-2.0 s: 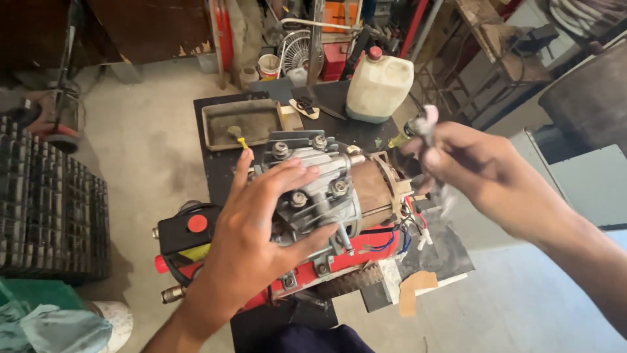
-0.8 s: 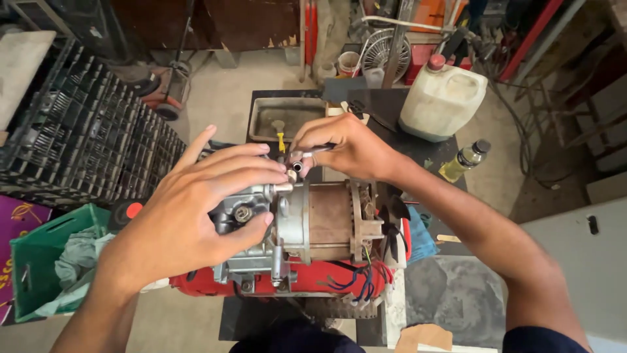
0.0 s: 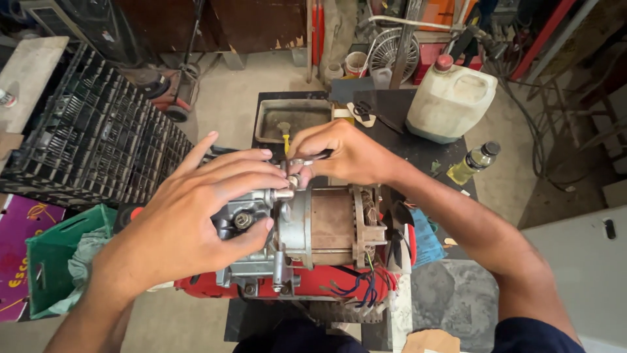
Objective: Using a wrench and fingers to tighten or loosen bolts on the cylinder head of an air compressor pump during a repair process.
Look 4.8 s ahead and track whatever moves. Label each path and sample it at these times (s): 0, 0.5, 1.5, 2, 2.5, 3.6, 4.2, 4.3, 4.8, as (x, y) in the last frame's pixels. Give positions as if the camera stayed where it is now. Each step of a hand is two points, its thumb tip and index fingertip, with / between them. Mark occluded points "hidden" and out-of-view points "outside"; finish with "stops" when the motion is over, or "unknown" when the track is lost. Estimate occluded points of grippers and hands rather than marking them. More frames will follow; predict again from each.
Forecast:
silver open-ended wrench: (321, 156) (333, 174) (278, 196) (213, 330) (316, 136) (210, 114) (194, 116) (198, 114) (283, 145)
steel cylinder head bolt: (238, 165) (238, 165) (238, 165) (238, 165) (238, 165) (220, 158) (215, 161) (218, 162) (248, 162)
left hand: (271, 226)/(288, 187) (262, 232)/(265, 162) (217, 265)/(211, 159) (223, 270)/(198, 151) (187, 276)/(148, 131) (179, 272)/(162, 135) (195, 271)/(170, 134) (197, 271)/(166, 138) (197, 279)/(173, 144)
right hand: (291, 177)/(291, 179) (306, 200)/(288, 162) (275, 200)/(282, 204) (211, 284)/(231, 290) (309, 145)/(310, 149) (208, 133)/(218, 136) (196, 144)/(204, 152) (203, 143)/(205, 144) (268, 152)/(279, 156)

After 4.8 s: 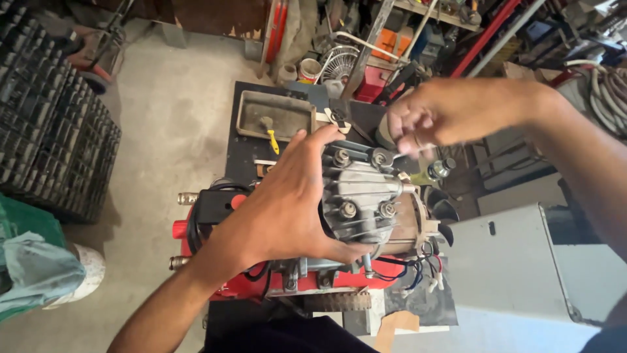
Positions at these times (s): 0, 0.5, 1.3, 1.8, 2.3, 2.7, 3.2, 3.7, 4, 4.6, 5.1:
silver open-ended wrench: (423, 147) (449, 199) (361, 154) (391, 128) (340, 106) (392, 137) (405, 215) (390, 219) (321, 205) (315, 99) (397, 137)
left hand: (369, 263)/(336, 133) (371, 262)/(341, 134) (357, 167)/(353, 147) (355, 248)/(313, 101) (356, 254)/(304, 107) (355, 258)/(311, 119) (355, 257)/(311, 120) (351, 258)/(309, 118) (348, 262)/(306, 114) (355, 253)/(304, 115) (355, 251)/(311, 116)
right hand: (405, 151)/(410, 156) (435, 178)/(421, 181) (369, 229)/(361, 148) (385, 140)/(377, 135) (339, 120)/(335, 128) (383, 142)/(379, 147) (384, 209)/(363, 202) (395, 225)/(366, 206) (335, 207)/(329, 208) (300, 103)/(300, 98) (403, 136)/(417, 143)

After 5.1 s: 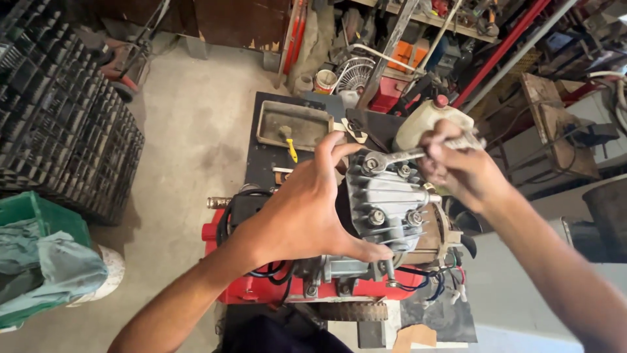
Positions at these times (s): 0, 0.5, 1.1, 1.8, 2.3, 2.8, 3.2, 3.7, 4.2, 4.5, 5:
silver open-ended wrench: (423, 153) (408, 213) (322, 135) (426, 201) (418, 171) (411, 142) (408, 220) (408, 169) (407, 128) (396, 119) (378, 113)
left hand: (385, 263)/(342, 133) (383, 263)/(344, 137) (386, 269)/(339, 154) (380, 260)/(343, 139) (385, 257)/(364, 167) (383, 263)/(346, 139) (383, 261)/(345, 138) (377, 227)/(344, 139) (390, 267)/(349, 141) (392, 266)/(351, 144) (393, 267)/(356, 147)
right hand: (429, 153)/(443, 160) (410, 235)/(411, 233) (293, 131)/(320, 125) (448, 236)/(465, 232) (279, 147)/(266, 146) (430, 124)/(443, 113) (410, 270)/(412, 259) (260, 213)/(282, 196) (408, 93)/(419, 104) (397, 81)/(403, 97) (366, 87)/(375, 97)

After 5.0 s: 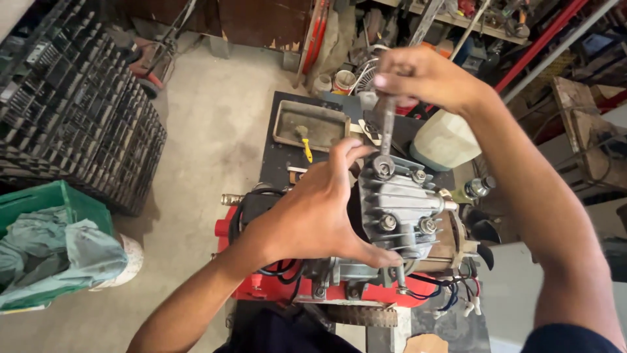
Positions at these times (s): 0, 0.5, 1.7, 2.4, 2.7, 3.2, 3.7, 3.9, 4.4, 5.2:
silver open-ended wrench: (389, 113) (439, 219) (450, 170) (465, 199) (451, 196) (465, 237) (373, 295) (392, 258) (433, 182) (362, 281)
left hand: (393, 270)/(362, 147) (395, 271)/(364, 149) (393, 268)/(360, 139) (395, 270)/(361, 145) (395, 271)/(362, 145) (394, 271)/(363, 148) (395, 270)/(366, 145) (397, 261)/(378, 195) (393, 267)/(364, 148) (393, 271)/(369, 145)
right hand: (377, 86)/(386, 97) (469, 282)/(465, 265) (464, 146)/(462, 162) (484, 210)/(468, 210) (456, 210)/(440, 197) (486, 268)/(475, 241) outside/(354, 352) (291, 214)/(299, 235) (429, 151)/(453, 154) outside/(324, 338)

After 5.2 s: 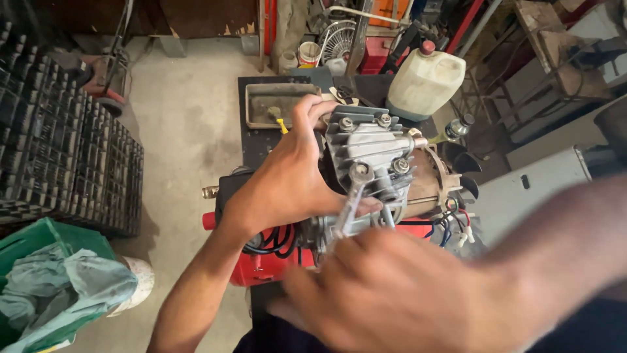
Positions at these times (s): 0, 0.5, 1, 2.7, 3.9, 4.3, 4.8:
silver open-ended wrench: (343, 230) (350, 104) (400, 101) (363, 112) (428, 74) (414, 66) (393, 72)
right hand: (274, 316)/(317, 291) (318, 58)/(354, 90) (385, 51)/(407, 83) (303, 96)/(333, 101) (461, 39)/(456, 59) (422, 35)/(429, 46) (393, 37)/(400, 50)

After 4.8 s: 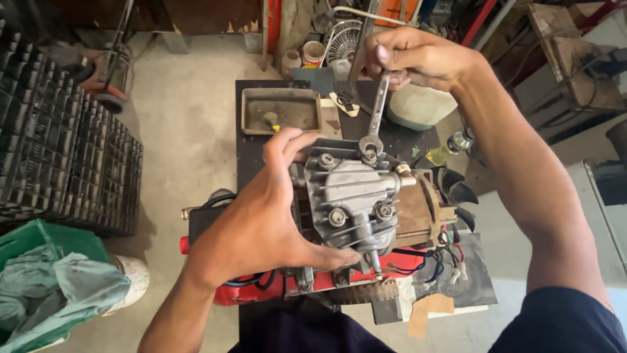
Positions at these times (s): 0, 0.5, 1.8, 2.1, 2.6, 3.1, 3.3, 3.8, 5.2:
silver open-ended wrench: (380, 98) (436, 160) (379, 99) (405, 124) (383, 135) (417, 149) (400, 151) (426, 152) (381, 123)
steel cylinder head bolt: (385, 211) (385, 211) (385, 211) (385, 211) (390, 203) (389, 204) (389, 212) (388, 208) (379, 223)
left hand: (352, 269)/(301, 131) (346, 265)/(297, 129) (351, 267)/(300, 133) (355, 266)/(305, 134) (357, 265)/(309, 138) (357, 270)/(306, 142) (357, 267)/(308, 145) (353, 276)/(302, 147) (349, 279)/(300, 142)
right hand: (380, 62)/(388, 75) (461, 177)/(462, 163) (346, 49)/(374, 77) (395, 50)/(441, 99) (370, 94)/(391, 110) (411, 116)/(425, 132) (387, 107)/(392, 114) (420, 128)/(437, 141) (400, 120)/(394, 122)

